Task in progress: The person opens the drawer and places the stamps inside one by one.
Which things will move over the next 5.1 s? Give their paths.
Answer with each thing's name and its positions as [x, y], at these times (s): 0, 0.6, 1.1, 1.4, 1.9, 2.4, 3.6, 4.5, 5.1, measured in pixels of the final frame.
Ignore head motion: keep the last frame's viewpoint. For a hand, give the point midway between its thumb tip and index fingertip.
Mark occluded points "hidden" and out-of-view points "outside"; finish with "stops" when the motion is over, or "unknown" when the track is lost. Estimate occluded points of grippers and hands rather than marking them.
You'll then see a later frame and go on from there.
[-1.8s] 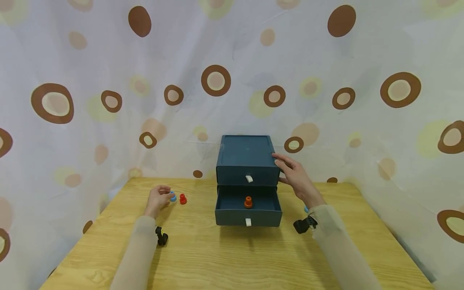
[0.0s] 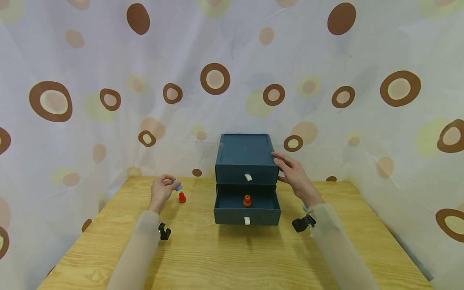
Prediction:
small light blue stamp: [178, 187] [183, 184] [189, 180] [193, 179] [196, 179] [202, 180] [219, 190] [228, 194] [231, 194]
left hand: [186, 180] [190, 177] [197, 173] [201, 172] [204, 172] [210, 173] [227, 183] [236, 189] [240, 191]

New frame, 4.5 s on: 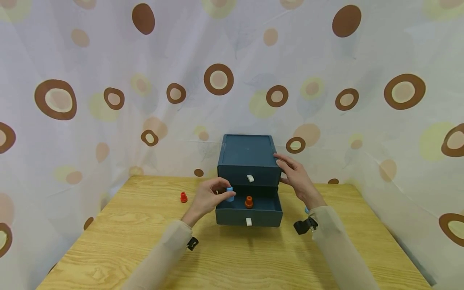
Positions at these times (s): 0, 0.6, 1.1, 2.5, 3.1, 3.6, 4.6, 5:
left hand: [238, 190] [242, 192] [243, 192] [241, 190] [230, 185] [222, 187] [207, 187] [201, 185]

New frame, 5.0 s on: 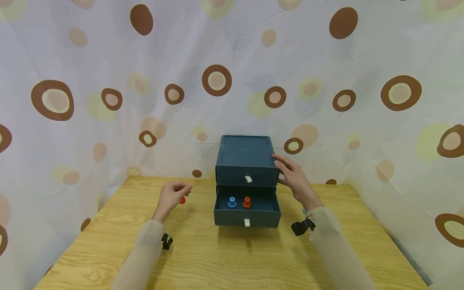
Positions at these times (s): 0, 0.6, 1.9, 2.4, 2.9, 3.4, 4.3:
small red stamp: [182, 200] [182, 200] [185, 199] [187, 202] [186, 195] [189, 191] [196, 187]
left hand: [199, 186] [191, 187] [194, 197] [195, 196] [195, 189] [198, 184] [206, 180]

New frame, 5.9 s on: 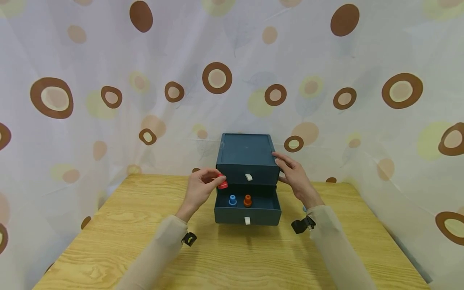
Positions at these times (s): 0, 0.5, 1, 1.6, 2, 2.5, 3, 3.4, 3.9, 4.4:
small red stamp: [223, 183] [233, 185] [241, 193] [241, 197] [242, 198] [242, 200] stops
left hand: [230, 176] [241, 179] [250, 187] [251, 196] [251, 197] [251, 197] [246, 190] [246, 194] [248, 201] [253, 213]

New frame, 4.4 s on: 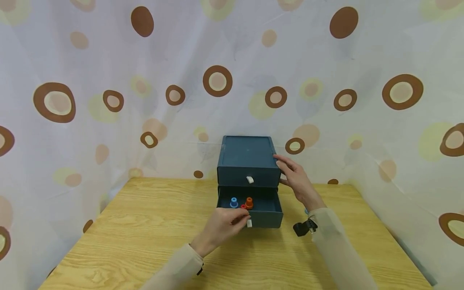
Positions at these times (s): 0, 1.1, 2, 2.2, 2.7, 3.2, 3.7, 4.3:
dark blue drawer with white pull tab: [251, 214] [250, 208] [248, 199] [248, 198] stops
left hand: [254, 215] [257, 216] [256, 204] [256, 203] [255, 200] [255, 200] [249, 196] [245, 190]

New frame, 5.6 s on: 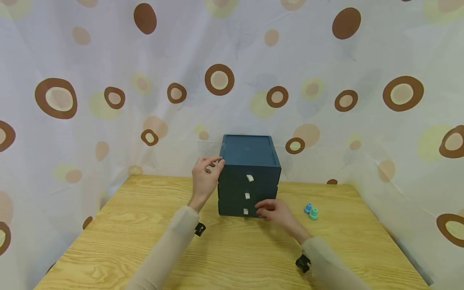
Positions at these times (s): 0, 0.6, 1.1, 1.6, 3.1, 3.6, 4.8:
dark blue drawer with white pull tab: [246, 209] [246, 209] [246, 209] [246, 212] [247, 224] [246, 227] [246, 229]
right hand: [261, 206] [252, 209] [249, 209] [249, 214] [249, 230] [248, 235] [257, 223]

